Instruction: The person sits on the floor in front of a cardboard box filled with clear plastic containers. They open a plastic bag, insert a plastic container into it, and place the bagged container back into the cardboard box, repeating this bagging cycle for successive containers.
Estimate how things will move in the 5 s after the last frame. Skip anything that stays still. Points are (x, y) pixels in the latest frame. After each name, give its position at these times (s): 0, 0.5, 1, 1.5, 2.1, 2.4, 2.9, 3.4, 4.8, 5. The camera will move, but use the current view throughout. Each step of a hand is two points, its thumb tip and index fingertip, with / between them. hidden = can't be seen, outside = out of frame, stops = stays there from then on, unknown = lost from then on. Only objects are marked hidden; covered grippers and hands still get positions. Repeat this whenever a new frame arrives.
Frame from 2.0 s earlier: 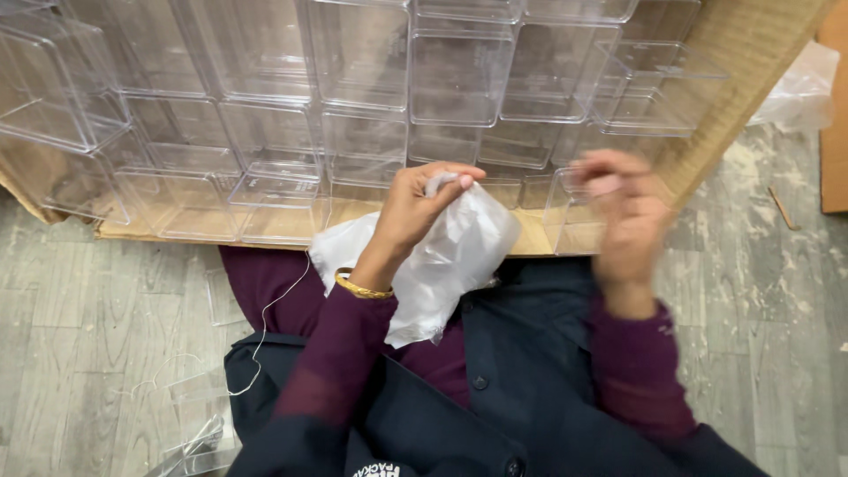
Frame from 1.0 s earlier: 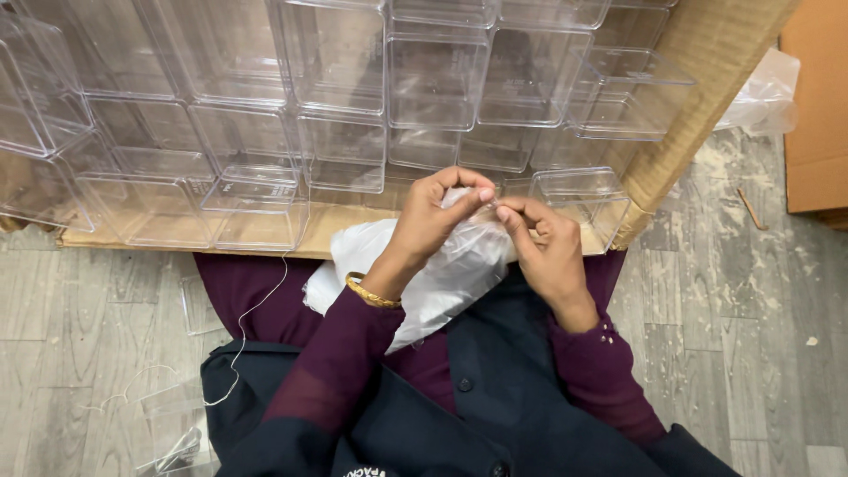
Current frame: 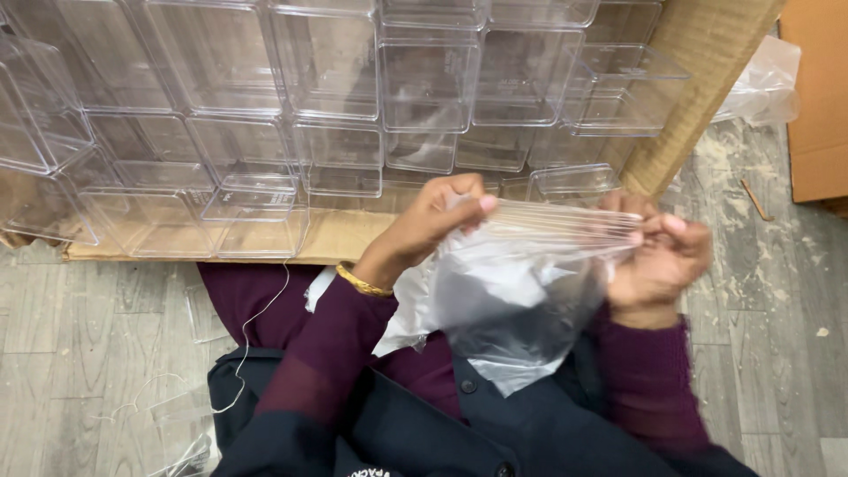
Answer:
bunch of thin plastic bags: (413, 294) (423, 247) (361, 272) (376, 286) (435, 263) (422, 252) (416, 242) (392, 256) (403, 269) (392, 280)
clear plastic bag: (523, 285) (555, 274) (493, 298) (508, 266) (713, 259) (681, 217) hidden hidden hidden hidden
clear plastic container: (576, 192) (577, 201) (493, 238) (504, 253) (713, 259) (681, 217) hidden hidden hidden hidden
clear plastic container: (625, 89) (625, 89) (625, 89) (625, 89) (625, 89) (625, 89) (625, 89) (609, 97) (412, 141) (412, 141)
left hand: (488, 202)/(474, 218) (535, 187)/(527, 171) (444, 209)/(456, 213) (450, 210)/(447, 226) (461, 187)/(457, 174) (426, 173)/(437, 173) (416, 165)/(428, 165) (388, 171)/(405, 173) (417, 184)/(418, 191) (406, 188)/(406, 193)
right hand: (673, 220)/(646, 244) (630, 217)/(618, 182) (539, 213)/(531, 211) (543, 220)/(509, 222) (789, 238)/(748, 216) (720, 214)/(708, 214) (782, 71)/(790, 63) (573, 132)/(642, 69) (437, 189)/(436, 183) (438, 181)/(434, 181)

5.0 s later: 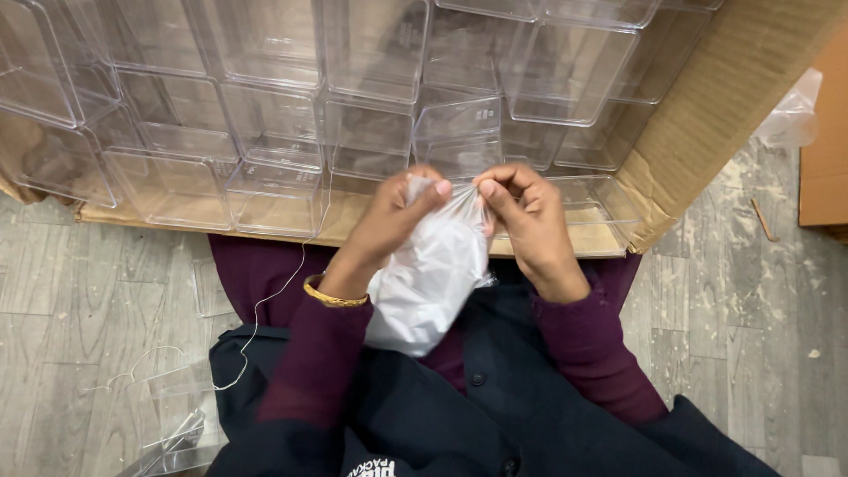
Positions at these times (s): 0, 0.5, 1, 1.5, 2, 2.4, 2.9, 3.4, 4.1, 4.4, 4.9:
bunch of thin plastic bags: (424, 278) (404, 288) (428, 294) (464, 291) (487, 326) (444, 334) (492, 247) (410, 227) (448, 241) (447, 242) (449, 251)
clear plastic bag: (448, 232) (444, 242) (461, 248) (495, 239) (521, 228) (503, 276) (768, 246) hidden hidden hidden hidden
clear plastic container: (458, 140) (458, 140) (458, 140) (493, 159) (500, 201) (505, 289) (753, 258) hidden hidden hidden hidden
left hand: (447, 186)/(445, 192) (395, 171)/(401, 183) (419, 196)/(405, 188) (435, 161)/(434, 120) (444, 165)/(452, 162) (483, 151)/(473, 177) (462, 173)/(485, 139) (423, 151)/(442, 156) (469, 184)/(474, 169) (472, 188)/(478, 175) (481, 177)/(473, 177)
right hand: (483, 183)/(477, 182) (524, 184)/(511, 214) (519, 181)/(521, 175) (551, 150)/(549, 125) (538, 169)/(534, 159) (560, 202)/(499, 200) outside/(847, 219) (751, 95)/(733, 77) (505, 197)/(499, 184) (512, 185)/(507, 179) (515, 191)/(507, 185)

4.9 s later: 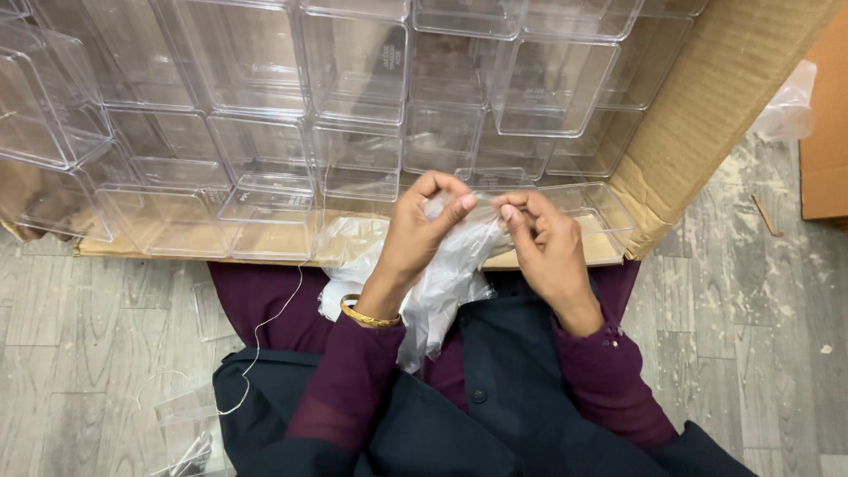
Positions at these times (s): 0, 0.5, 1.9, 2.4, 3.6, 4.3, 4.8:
bunch of thin plastic bags: (440, 278) (427, 319) (484, 257) (444, 290) (467, 305) (476, 330) (503, 342)
clear plastic bag: (470, 238) (481, 266) (534, 204) (635, 249) hidden hidden hidden
clear plastic container: (493, 188) (493, 188) (531, 157) (633, 262) hidden hidden hidden
clear plastic bag: hidden hidden hidden hidden (508, 234) (567, 288) (570, 298)
left hand: (470, 200)/(462, 200) (428, 197)/(432, 218) (479, 99)/(472, 115) (522, 190)/(516, 185) (514, 201)/(525, 202) (525, 247)/(505, 259) (541, 265)/(534, 262)
right hand: (506, 212)/(498, 205) (599, 231)/(574, 248) (584, 114)/(577, 114) (716, 211)/(654, 195) (536, 221)/(531, 211) (690, 275)/(656, 302) (633, 253)/(634, 249)

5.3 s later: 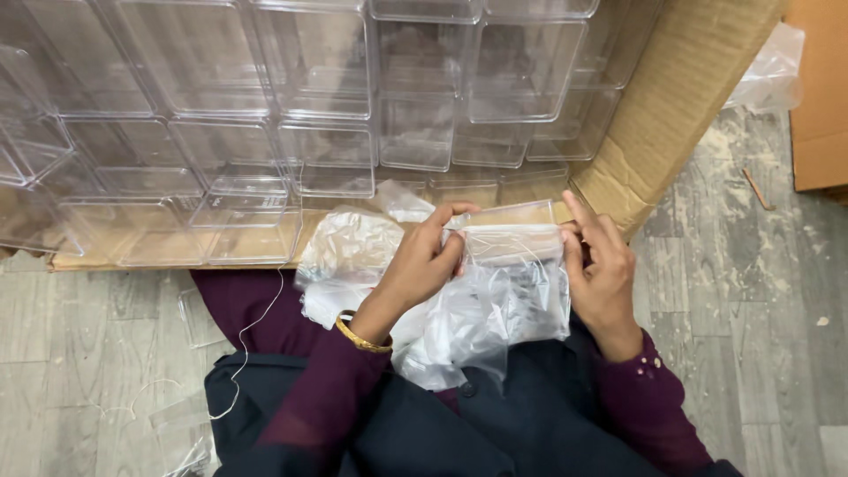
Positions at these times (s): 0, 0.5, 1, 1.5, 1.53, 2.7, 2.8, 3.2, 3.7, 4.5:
bunch of thin plastic bags: (444, 331) (445, 297) (437, 332) (445, 347) (444, 347) (330, 245) (325, 235) (320, 236) (333, 231) (297, 202)
clear plastic bag: (514, 291) (511, 257) (499, 293) (504, 308) (503, 308) (453, 279) (456, 281) (438, 308) (544, 315) (472, 295)
clear plastic container: (511, 236) (507, 230) (509, 260) (510, 268) (508, 268) (492, 227) (488, 210) (488, 202) (531, 240) (468, 343)
left hand: (458, 228)/(472, 197) (454, 200)/(464, 209) (457, 240)/(461, 232) (457, 256)/(459, 238) (456, 257)/(458, 239) (429, 192)/(429, 185) (423, 182)/(423, 176) (417, 174)/(421, 175) (442, 224)/(436, 228) (454, 176)/(447, 175)
right hand: (566, 231)/(569, 192) (545, 200)/(540, 200) (559, 227)/(551, 231) (563, 237)/(554, 240) (560, 238)/(551, 240) (573, 185)/(566, 183) (576, 187)/(562, 183) (556, 219)/(548, 214) (594, 188)/(586, 193) (501, 239)/(479, 221)

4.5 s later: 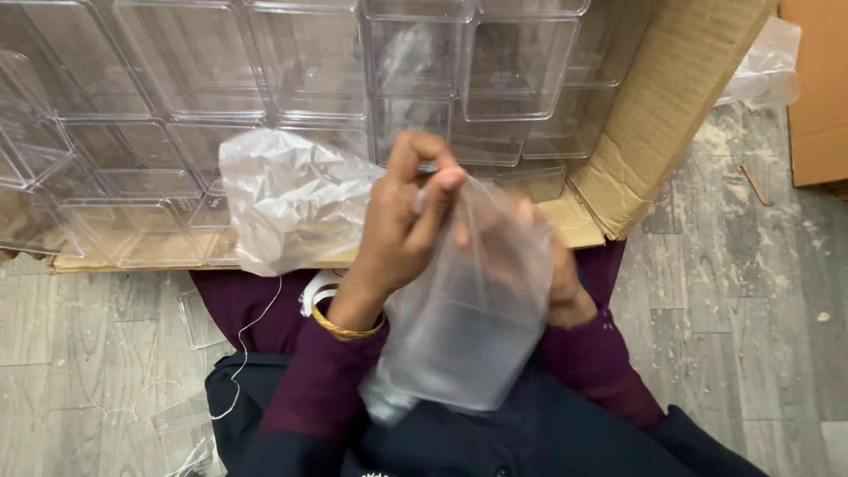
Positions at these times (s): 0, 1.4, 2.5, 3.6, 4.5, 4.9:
bunch of thin plastic bags: (292, 199) (448, 222) (409, 264) (395, 224) (418, 231) (432, 214)
clear plastic bag: hidden hidden (446, 213) (516, 154) (490, 171) (496, 177)
clear plastic container: (518, 69) (518, 69) (518, 69) (518, 69) (496, 121) (496, 98)
left hand: (450, 171)/(444, 170) (443, 191)/(443, 175) (426, 176)/(436, 179) (457, 84)/(438, 85) (444, 113)/(432, 67) (450, 76)/(466, 77)
right hand: (499, 235)/(477, 218) (660, 5)/(654, 2) (481, 177)/(465, 164) (590, 79)/(593, 67) (562, 128)/(554, 124) (560, 96)/(562, 80)

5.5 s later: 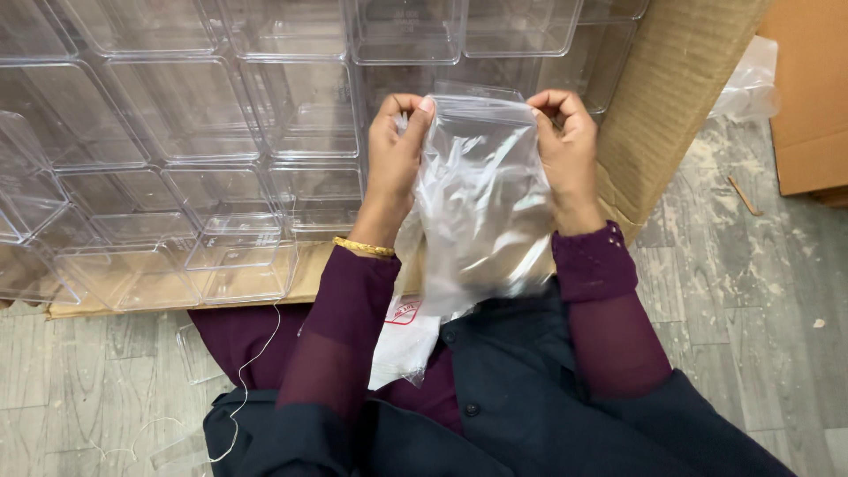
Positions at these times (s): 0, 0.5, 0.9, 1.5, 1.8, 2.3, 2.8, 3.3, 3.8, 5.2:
bunch of thin plastic bags: (431, 258) (441, 263) (410, 261) (454, 248) (456, 247) (449, 258) (467, 165) (462, 170) hidden hidden
clear plastic bag: (488, 205) (499, 182) (486, 261) (675, 199) hidden hidden hidden hidden hidden hidden
clear plastic container: (484, 139) (496, 168) (489, 294) (675, 199) hidden hidden hidden hidden hidden hidden
clear plastic bag: hidden hidden hidden hidden hidden hidden (446, 268) (414, 262) (362, 234) (361, 223)
clear plastic container: hidden hidden hidden (302, 109) (302, 109) (302, 109) (302, 109) (302, 109) (302, 109) (349, 141)
left hand: (427, 104)/(426, 111) (427, 112)/(421, 119) (473, 142)/(474, 146) (440, 168)/(465, 171) (434, 166)/(467, 176) (437, 188)/(459, 190) (436, 211)/(445, 197) (345, 196)/(367, 212) (301, 144)/(290, 159) (284, 132)/(290, 98)
right hand: (535, 111)/(533, 103) (537, 119)/(534, 114) (524, 226)/(514, 214) (707, 199)/(704, 200) (684, 150)/(686, 130) (472, 232)/(471, 206) (475, 193)/(464, 184) (490, 198)/(474, 215) (423, 128)/(418, 123) (412, 117)/(409, 89)

